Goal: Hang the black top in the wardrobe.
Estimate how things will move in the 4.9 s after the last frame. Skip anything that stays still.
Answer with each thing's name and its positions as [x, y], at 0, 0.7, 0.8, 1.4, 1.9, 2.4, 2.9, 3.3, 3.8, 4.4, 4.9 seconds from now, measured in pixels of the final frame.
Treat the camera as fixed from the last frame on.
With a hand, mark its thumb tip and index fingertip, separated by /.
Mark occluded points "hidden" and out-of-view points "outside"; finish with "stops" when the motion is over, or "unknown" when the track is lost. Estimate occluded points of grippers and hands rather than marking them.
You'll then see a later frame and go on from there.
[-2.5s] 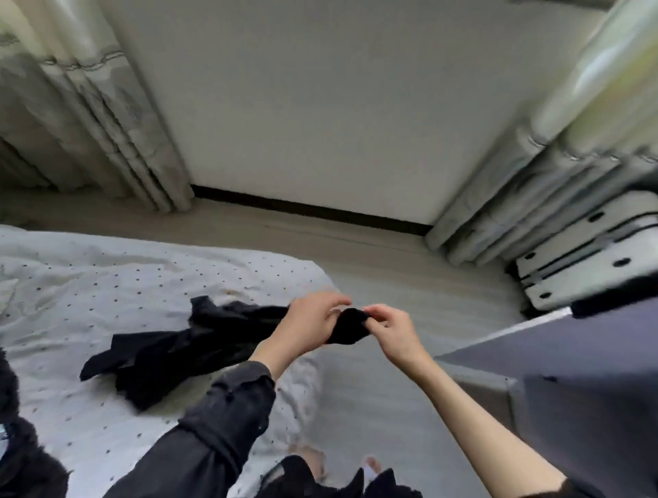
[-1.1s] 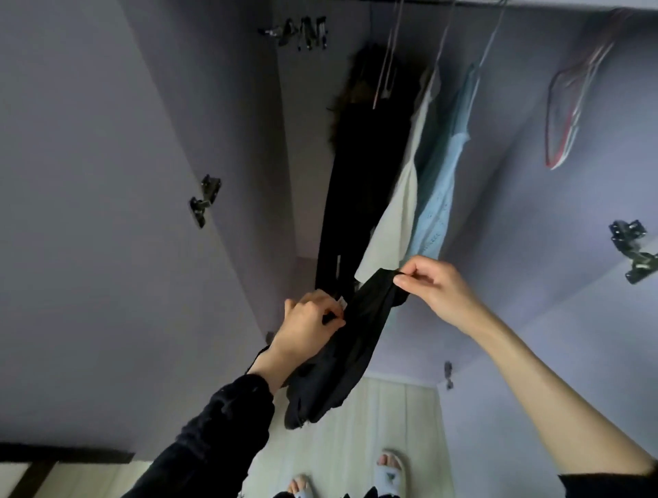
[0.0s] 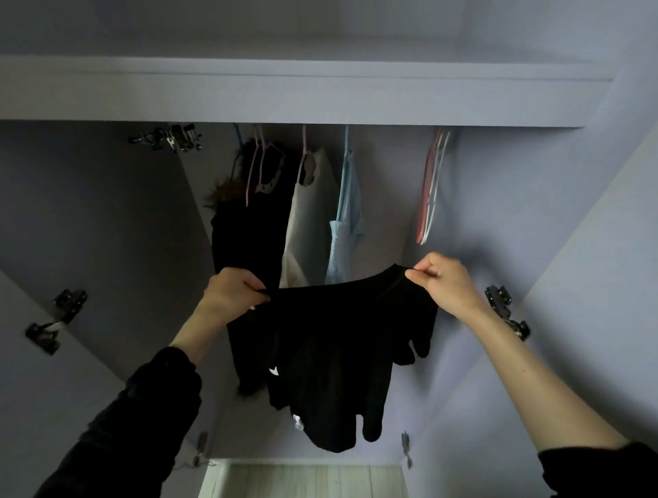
black top: [339, 354] [309, 344] [305, 346] [311, 332] [302, 342] [312, 341] [308, 352] [294, 383] [298, 390] [300, 357] [326, 362]
red hanger: [428, 185] [428, 185] [428, 185] [433, 179] [429, 182] [402, 206] [406, 308] [397, 316] [374, 274] [335, 318] [325, 314]
left hand: [267, 296]/[266, 289] [307, 273]/[311, 268] [310, 274]/[314, 267] [296, 276]/[301, 269] [298, 278]/[302, 272] [296, 277]/[299, 270] [292, 293]/[294, 286] [268, 330]/[272, 323] [280, 330]/[280, 330] [246, 292]/[247, 294] [279, 316]/[279, 319]
right hand: [405, 272]/[412, 275] [418, 226]/[416, 213] [414, 222]/[420, 206] [453, 220]/[470, 194] [454, 191]/[458, 191] [420, 228]/[414, 230] [420, 274]/[413, 289] [428, 308]/[425, 321] [394, 290]/[389, 312] [356, 303]/[359, 322] [313, 286]/[323, 315]

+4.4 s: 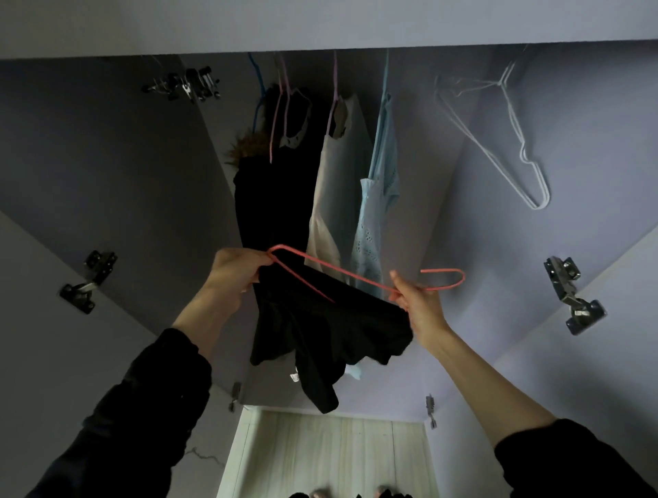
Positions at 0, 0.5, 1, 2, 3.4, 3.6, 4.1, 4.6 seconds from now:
black top: [329, 329] [356, 337] [332, 348] [367, 334] [440, 256] [430, 230] [407, 208] [376, 212]
red hanger: [365, 287] [355, 284] [354, 266] [386, 279] [452, 97] hidden hidden hidden
left hand: [272, 260]/[272, 261] [306, 286]/[307, 288] [300, 266]/[309, 267] [323, 273]/[322, 238] [354, 128]/[396, 39] [347, 137]/[399, 42] [349, 139]/[395, 43] [349, 141]/[395, 46]
right hand: [390, 274]/[394, 294] [343, 254]/[354, 286] [353, 275]/[354, 271] [371, 271]/[370, 287] [443, 97]/[431, 102] [427, 92]/[412, 89] [400, 117]/[398, 110] [375, 131]/[372, 116]

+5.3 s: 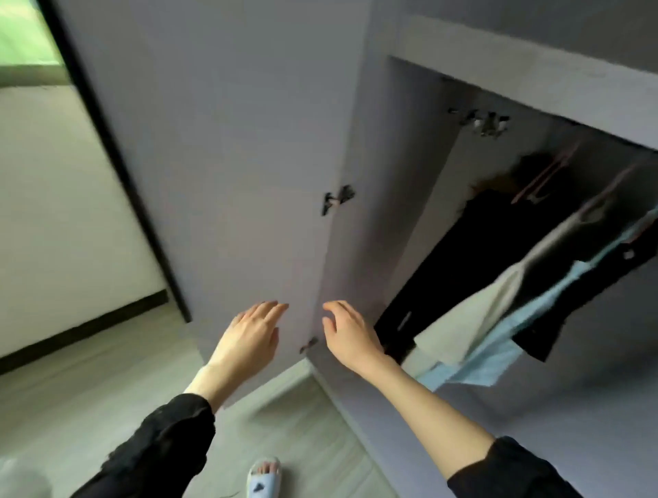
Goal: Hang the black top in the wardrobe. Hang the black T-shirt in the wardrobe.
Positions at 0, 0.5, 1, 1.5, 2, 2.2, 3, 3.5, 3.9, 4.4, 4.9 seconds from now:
black printed T-shirt: hidden hidden hidden hidden hidden hidden outside [333, 490] [397, 407] [448, 357] [464, 353]
left hand: [274, 325]/[286, 295] outside unknown
right hand: [325, 314]/[323, 301] outside unknown

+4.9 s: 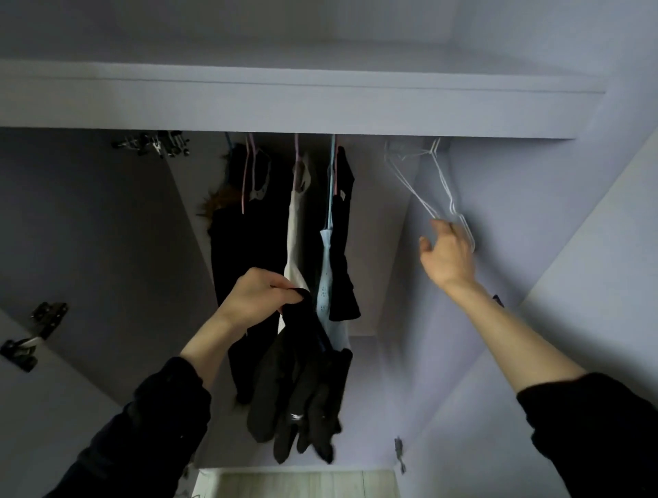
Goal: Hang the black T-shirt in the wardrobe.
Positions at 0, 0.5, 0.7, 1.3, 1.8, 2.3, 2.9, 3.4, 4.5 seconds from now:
black printed T-shirt: [301, 385] [304, 378] [307, 371] [308, 385] [299, 414] [294, 428] [289, 437] [303, 415] [314, 425]
white wire hanger: [432, 190] [426, 188] [426, 187] [404, 219] [404, 357] [402, 361] [391, 299] [322, 338] [328, 341]
left hand: [302, 295]/[302, 300] [294, 295]/[297, 299] [293, 297]/[295, 301] [303, 301]/[303, 307] [288, 326]/[292, 330] [269, 356]/[274, 350] [283, 353]/[280, 354] [239, 330]/[238, 335] [254, 333]/[260, 332]
right hand: [425, 239]/[432, 222] [454, 216]/[458, 207] [458, 217]/[457, 211] [424, 253]/[417, 244] [414, 308]/[402, 308] [429, 346]/[431, 366] [397, 311]/[408, 353] [358, 319]/[375, 350] [311, 323]/[318, 350]

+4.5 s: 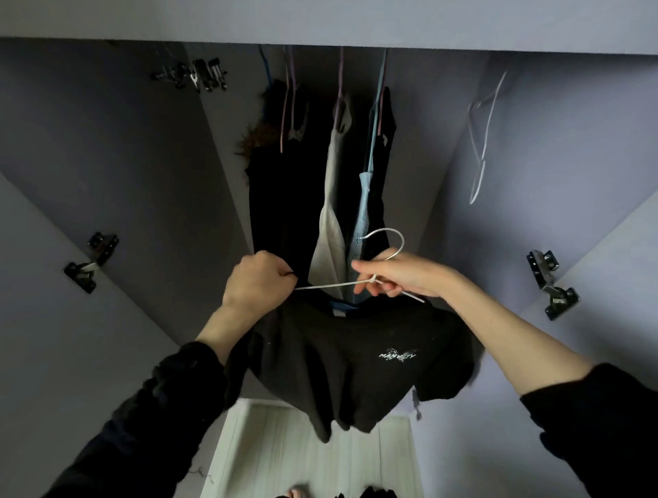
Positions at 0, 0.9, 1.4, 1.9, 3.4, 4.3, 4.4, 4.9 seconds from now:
black printed T-shirt: [350, 359] [332, 313] [309, 304] [309, 310] [371, 310] [403, 367] [411, 375] [480, 440]
white wire hanger: [365, 285] [333, 222] [311, 218] [303, 213] [401, 218] [413, 307] [420, 314] [471, 308]
left hand: [292, 272]/[297, 273] [275, 217]/[277, 206] [250, 215]/[256, 205] [243, 217]/[252, 209] [263, 257]/[248, 223] [344, 313]/[355, 303] [354, 322]/[363, 306] [385, 284]/[403, 255]
right hand: [349, 266]/[355, 293] [397, 235]/[387, 223] [426, 237]/[421, 236] [431, 239]/[431, 236] [432, 207]/[425, 217] [456, 302]/[447, 316] [466, 311]/[457, 326] [496, 324]/[493, 330]

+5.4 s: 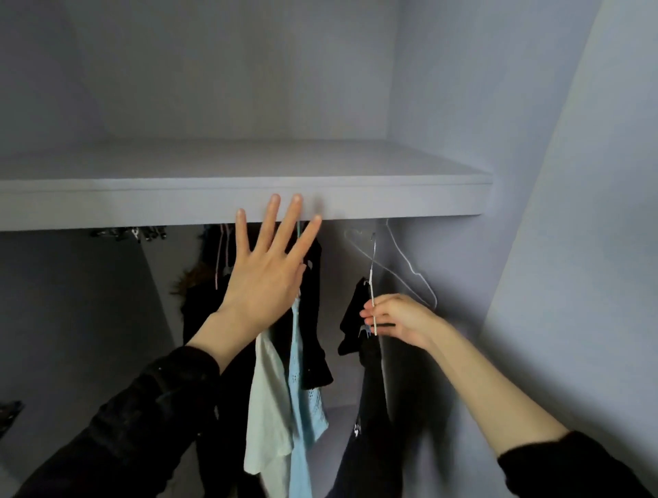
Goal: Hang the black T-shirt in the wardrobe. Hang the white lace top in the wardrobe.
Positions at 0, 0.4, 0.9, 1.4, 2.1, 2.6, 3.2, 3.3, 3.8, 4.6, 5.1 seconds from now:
black printed T-shirt: [370, 411] [352, 344] [338, 337] [309, 351] [309, 373] hidden hidden hidden hidden hidden hidden
white wire hanger: [372, 298] [348, 253] [331, 246] [303, 242] [290, 259] hidden hidden hidden hidden hidden hidden
left hand: [294, 267]/[307, 215] [271, 259]/[290, 200] [267, 258]/[294, 199] [268, 259]/[291, 199] outside/[66, 474] unknown
right hand: [370, 314]/[362, 309] [343, 265]/[336, 259] [330, 249]/[323, 245] [301, 252]/[294, 256] [140, 487]/[136, 460] unknown

